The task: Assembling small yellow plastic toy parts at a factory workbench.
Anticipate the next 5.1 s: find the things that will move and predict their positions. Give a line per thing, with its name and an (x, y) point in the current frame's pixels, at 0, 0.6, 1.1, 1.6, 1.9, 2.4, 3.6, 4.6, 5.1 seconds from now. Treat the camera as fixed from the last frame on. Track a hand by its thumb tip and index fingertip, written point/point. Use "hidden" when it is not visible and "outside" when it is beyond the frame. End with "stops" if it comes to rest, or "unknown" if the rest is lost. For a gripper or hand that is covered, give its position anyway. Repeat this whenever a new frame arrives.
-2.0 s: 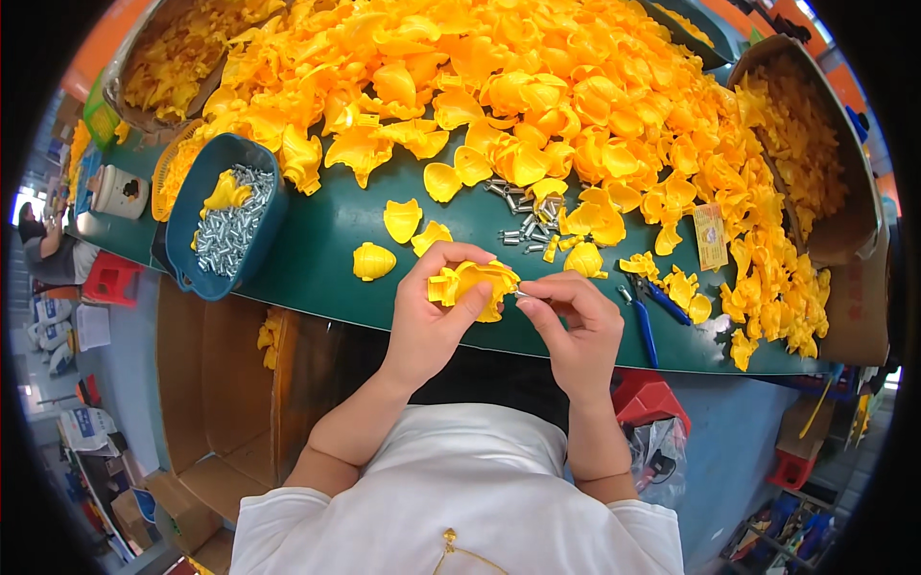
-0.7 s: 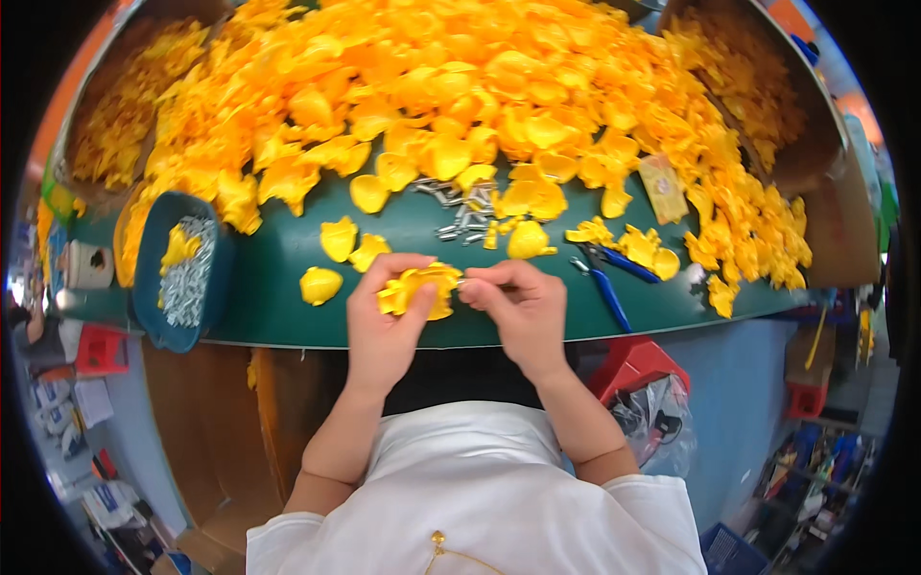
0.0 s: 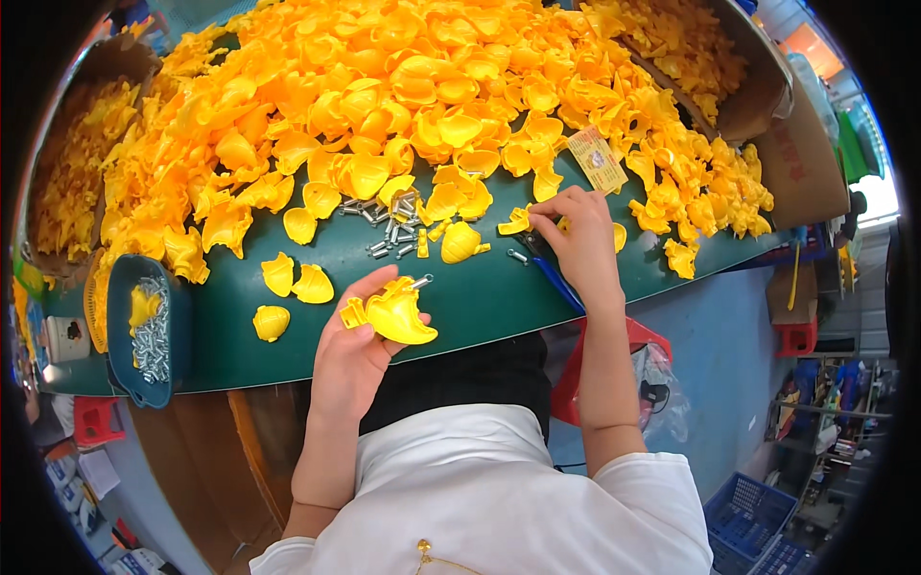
yellow toy body half shell: (393, 312) (386, 302) (366, 305) (380, 311) (382, 314) (389, 319) (374, 306) (389, 325) (386, 320)
small metal pin: (422, 282) (407, 263) (382, 265) (391, 267) (402, 272) (394, 273) (407, 284) (417, 308) (422, 320)
small yellow plastic insert: hidden (567, 225) (430, 291) (409, 305) hidden hidden hidden hidden hidden
ribbed yellow plastic cap: (459, 241) (459, 241) (459, 241) (459, 241) (459, 241) (459, 241) (479, 220) (388, 294) (389, 293)
left hand: (378, 323)/(386, 273) (384, 323)/(379, 265) (370, 322)/(348, 272) (407, 340)/(366, 276) (407, 340)/(374, 279) (419, 349)/(370, 287) (327, 301)/(364, 276) (358, 312)/(386, 287) (354, 306)/(386, 286)
right hand: (541, 220)/(543, 211) (546, 222)/(543, 215) (445, 304)/(435, 286) (416, 307)/(417, 298) (416, 318)/(414, 306) (425, 306)/(427, 297) (485, 222)/(466, 188) (410, 302)/(404, 286) (420, 313)/(403, 292)

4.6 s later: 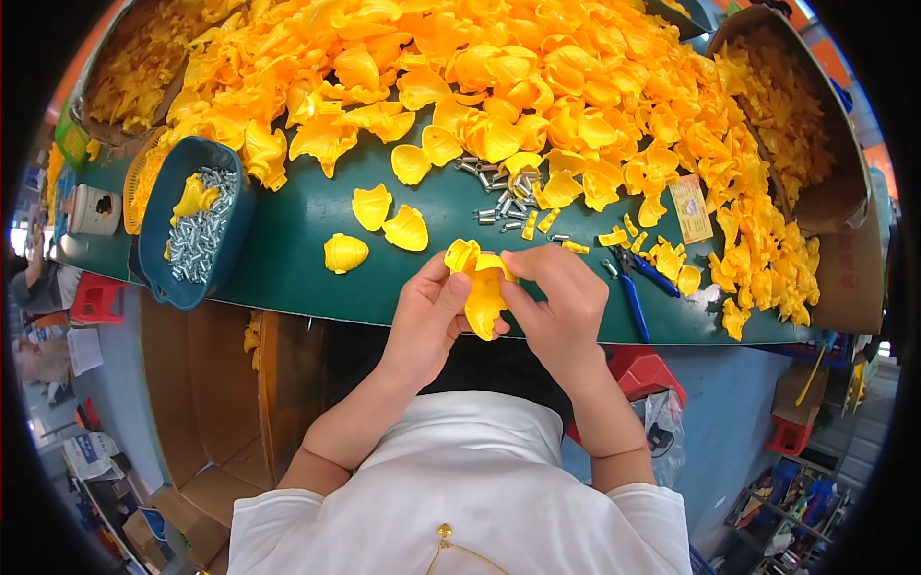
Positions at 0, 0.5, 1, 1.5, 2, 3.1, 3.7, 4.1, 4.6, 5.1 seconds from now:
yellow toy body half shell: (481, 295) (477, 289) (503, 344) (474, 320) (477, 302) (468, 290) (469, 293) (471, 295) (484, 299) (499, 283)
small metal pin: (513, 287) (514, 300) (507, 298) (461, 275) (464, 260) (453, 311) (459, 313) (466, 313) (441, 281) (461, 256)
yellow toy body half shell: hidden hidden hidden hidden hidden (504, 288) (506, 290) (501, 294) (508, 284) (518, 275)
left hand: (455, 272)/(486, 256) (452, 265)/(485, 255) (465, 309)/(525, 327) (435, 304)/(494, 283) (437, 270)/(492, 257) (470, 349)/(462, 231) (476, 351)/(469, 235) (468, 338)/(471, 240) (471, 315)/(479, 261) (498, 298)/(486, 239)
right hand: (508, 279)/(512, 262) (514, 292)/(506, 268) (567, 273)/(558, 250) (688, 122)/(690, 110) (719, 161)/(723, 141) (494, 331)/(506, 259) (496, 333)/(508, 264) (486, 338)/(497, 272) (479, 340)/(512, 266) (493, 314)/(533, 264)

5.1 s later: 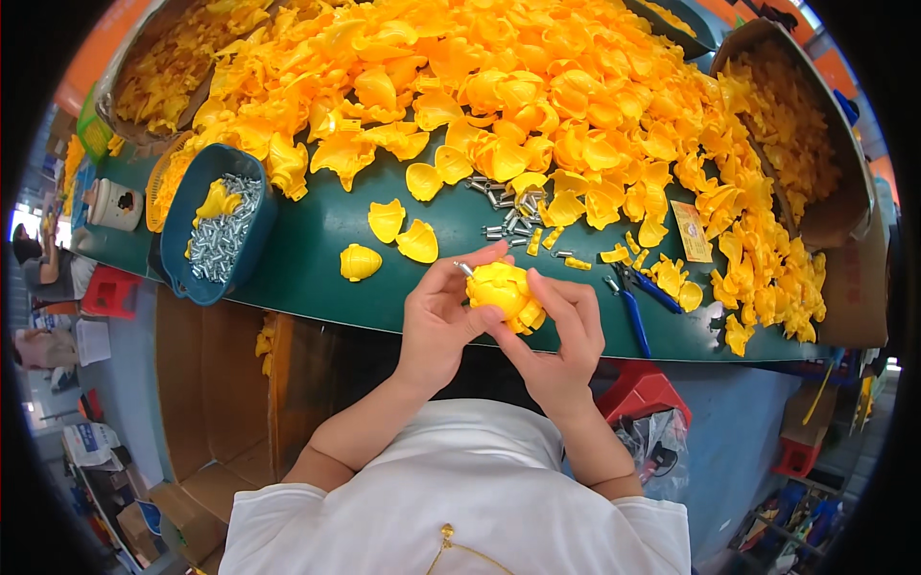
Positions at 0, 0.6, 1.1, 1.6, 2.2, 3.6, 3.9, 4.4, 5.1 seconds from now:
yellow toy body half shell: (499, 295) (491, 307) (493, 308) (487, 312) (467, 302) (477, 326) (483, 341) (490, 339) (495, 335)
small metal pin: (465, 269) (481, 263) (487, 261) (494, 264) (470, 257) (490, 349) (501, 368) (519, 358) (523, 347)
yellow toy body half shell: (518, 287) (514, 305) (515, 306) (510, 310) (566, 304) (509, 324) (524, 339) (527, 331) (521, 326)
left hand: (498, 308)/(489, 253) (490, 308)/(479, 238) (504, 311)/(487, 248) (465, 293)/(490, 265) (431, 289)/(474, 254) (484, 375)/(483, 268) (490, 391)/(494, 282) (500, 385)/(505, 281) (508, 381)/(512, 283)
right hand: (494, 325)/(531, 277) (524, 312)/(523, 286) (525, 315)/(524, 291) (515, 329)/(518, 303) (577, 331)/(587, 295) (499, 366)/(512, 303) (514, 384)/(519, 315) (543, 369)/(522, 306) (528, 367)/(519, 305)

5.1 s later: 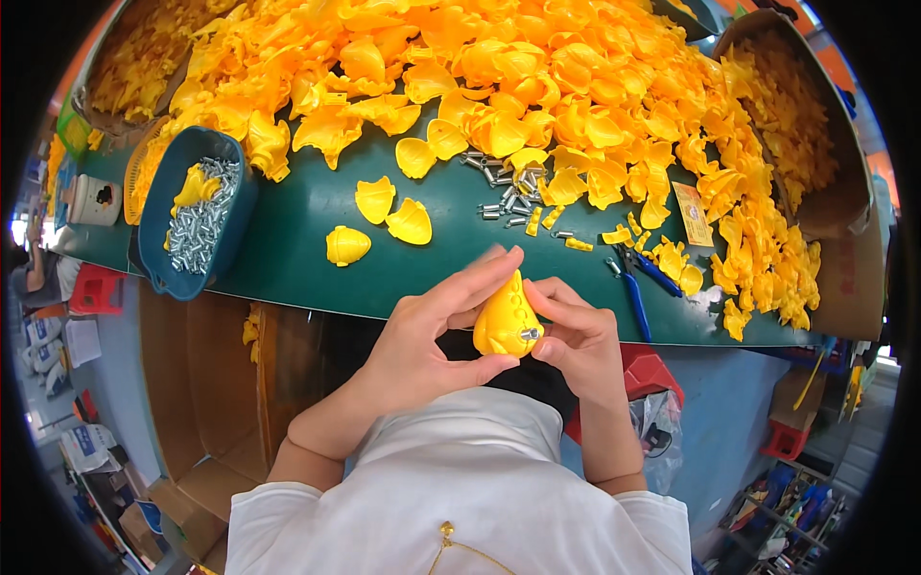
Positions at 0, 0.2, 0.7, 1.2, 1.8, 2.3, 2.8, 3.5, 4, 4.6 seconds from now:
yellow toy body half shell: (499, 322) (504, 333) (488, 309) (474, 314) (486, 298) (484, 308) (482, 300) (478, 295) (411, 310) hidden
small metal pin: (530, 335) (525, 339) (443, 284) (429, 290) (441, 277) (425, 294) (427, 281) (518, 296) (451, 299) hidden
yellow toy body half shell: (527, 312) (535, 325) (506, 288) (491, 291) (501, 278) (496, 287) (491, 276) (486, 272) (419, 292) hidden
left hand: (514, 371)/(517, 267) (515, 376)/(525, 285) (493, 330)/(485, 260) (476, 315)/(472, 270) (502, 324)/(486, 252) (488, 358)/(487, 279) (447, 336)/(462, 223) (471, 306)/(468, 276) (398, 302)/(408, 290) (289, 183)/(283, 158)
right hand: (535, 357)/(523, 289) (534, 355)/(521, 287) (491, 349)/(526, 298) (482, 349)/(510, 299) (493, 333)/(518, 293) (494, 345)/(519, 285) (490, 345)/(527, 295) (485, 319)/(500, 281) (456, 330)/(468, 285) (540, 246)/(540, 234)

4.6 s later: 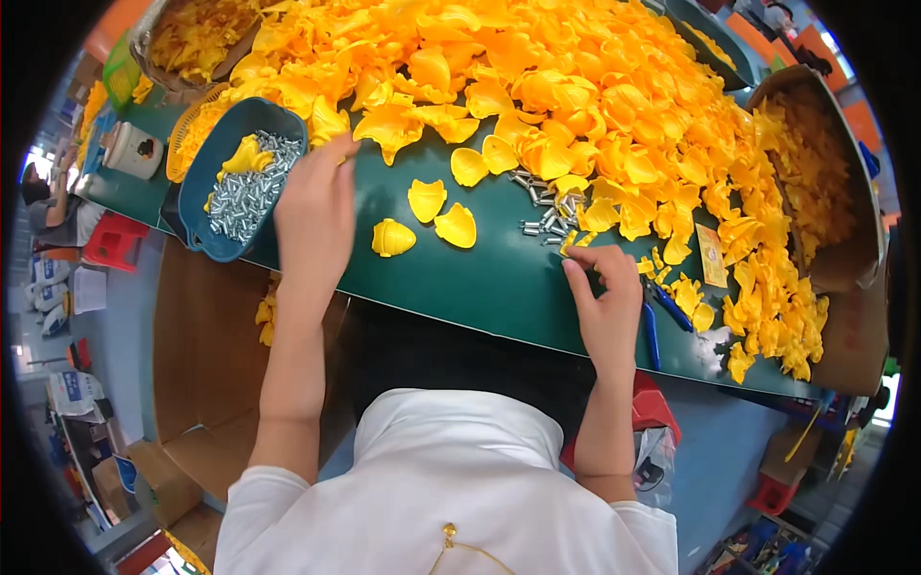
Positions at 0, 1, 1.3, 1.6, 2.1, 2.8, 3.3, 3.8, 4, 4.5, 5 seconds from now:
yellow toy body half shell: hidden (386, 189) (454, 252) (464, 257) (480, 272) (495, 274) (512, 280) (514, 290) (496, 285) (366, 262) (417, 260)
small metal pin: hidden (509, 262) (502, 268) (515, 263) (518, 268) (533, 263) (539, 246) (542, 253) (529, 253) (386, 233) (461, 255)
small yellow plastic insert: (605, 269) (605, 269) (605, 269) (605, 269) (605, 269) (602, 268) (565, 325) (541, 292) hidden hidden hidden
ribbed yellow plastic cap: (426, 200) (426, 200) (426, 200) (426, 200) (426, 200) (426, 200) (426, 200) (426, 200) (426, 200) (426, 200) (466, 213)
left hand: (344, 173)/(343, 149) (387, 204)/(362, 149) (456, 251)/(425, 219) (468, 258)/(466, 227) (474, 271)/(484, 249) (476, 275)/(489, 247) (524, 310)/(507, 234) (522, 327)/(515, 247) (508, 315)/(498, 245) (348, 270)/(359, 233) (374, 249)/(416, 218)
right hand: (567, 267)/(568, 255) (512, 273)/(512, 257) (502, 277)/(507, 262) (518, 272)/(520, 259) (516, 277)/(519, 266) (573, 328)/(604, 285) (565, 348)/(570, 335) (543, 298)/(551, 290) (531, 306)/(532, 291) (444, 214)/(420, 184) (485, 208)/(468, 191)

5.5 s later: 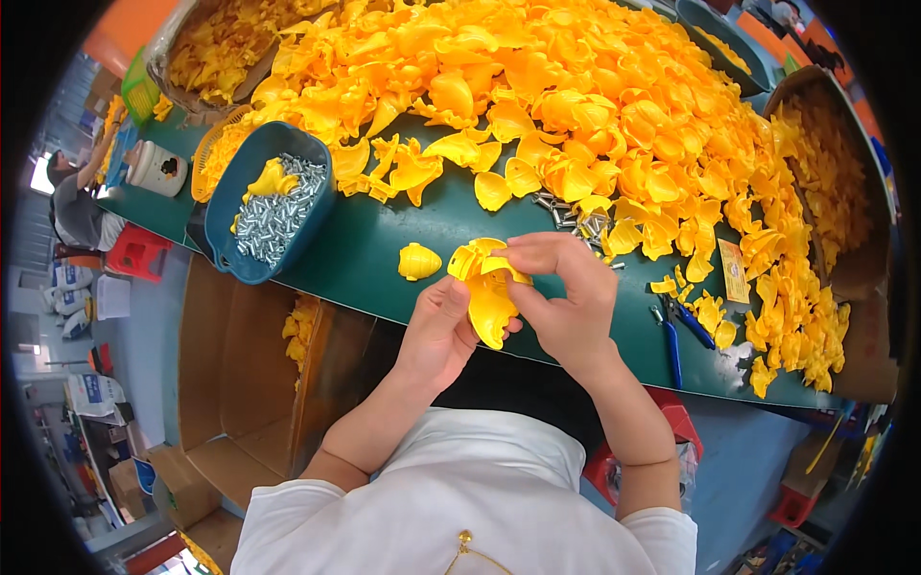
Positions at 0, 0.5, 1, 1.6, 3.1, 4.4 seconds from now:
yellow toy body half shell: (486, 295) (493, 295) (496, 291) (521, 299) (523, 327) (537, 316)
small metal pin: hidden hidden hidden hidden (498, 308) (505, 289)
ribbed yellow plastic cap: (501, 266) (505, 266) (509, 267) (538, 274) hidden hidden
yellow toy body half shell: hidden hidden hidden hidden (598, 305) (558, 315)
left hand: (447, 280)/(496, 267) (461, 277)/(503, 274) (465, 264)/(509, 252) (493, 267)/(532, 261) (502, 342)/(533, 278) (526, 326)/(526, 268)
right hand: (514, 276)/(519, 263) (517, 277)/(525, 267) (532, 291)/(523, 263) (570, 289)/(558, 264) (611, 345)/(632, 309) (537, 350)/(558, 290)

